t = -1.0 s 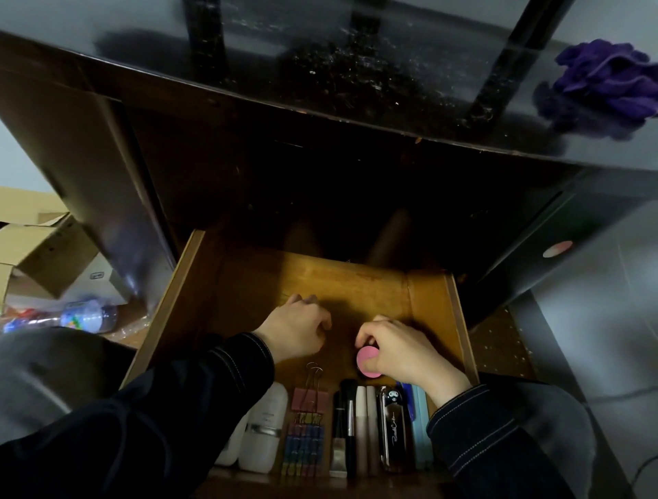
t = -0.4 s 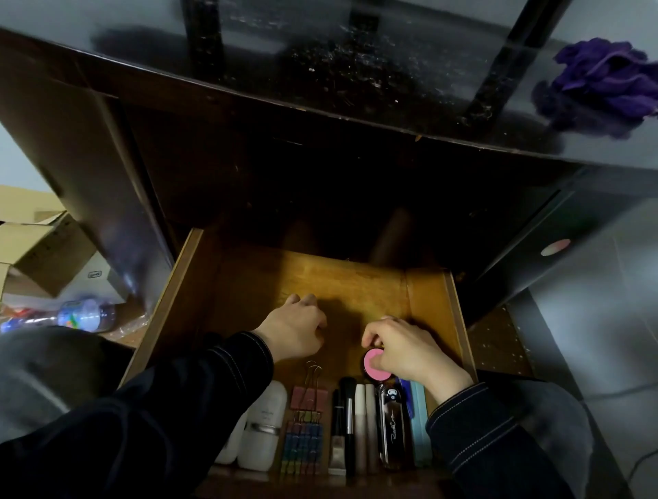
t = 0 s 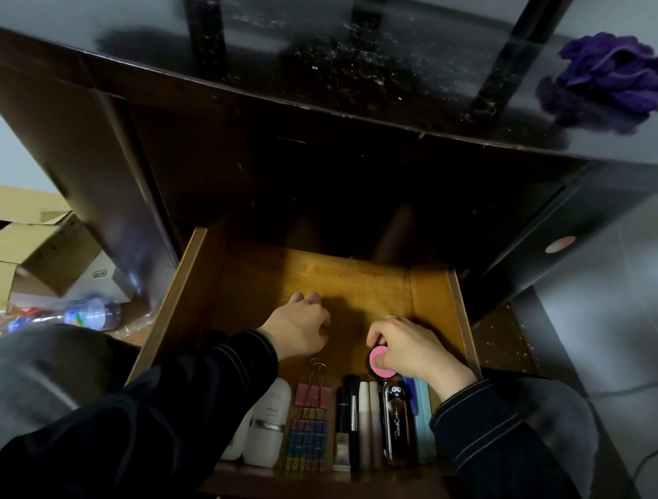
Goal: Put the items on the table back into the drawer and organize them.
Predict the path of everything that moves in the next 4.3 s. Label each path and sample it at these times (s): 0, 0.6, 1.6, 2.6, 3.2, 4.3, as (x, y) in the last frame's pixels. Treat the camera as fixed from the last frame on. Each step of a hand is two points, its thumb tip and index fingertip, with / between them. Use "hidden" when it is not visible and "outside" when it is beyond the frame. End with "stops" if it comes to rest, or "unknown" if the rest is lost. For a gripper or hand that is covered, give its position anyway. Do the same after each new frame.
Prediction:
wooden drawer: (316, 358) (316, 358) (309, 392) (323, 315) (321, 310) (328, 294)
left hand: (325, 332)/(329, 319) (326, 331)/(330, 317) outside/(272, 464) (301, 330)/(269, 324) (306, 320)/(281, 284) (311, 261)/(226, 240)
right hand: (381, 352)/(367, 342) (359, 345)/(362, 342) outside/(351, 479) (344, 334)/(365, 319) (353, 326)/(372, 293) (369, 274)/(442, 270)

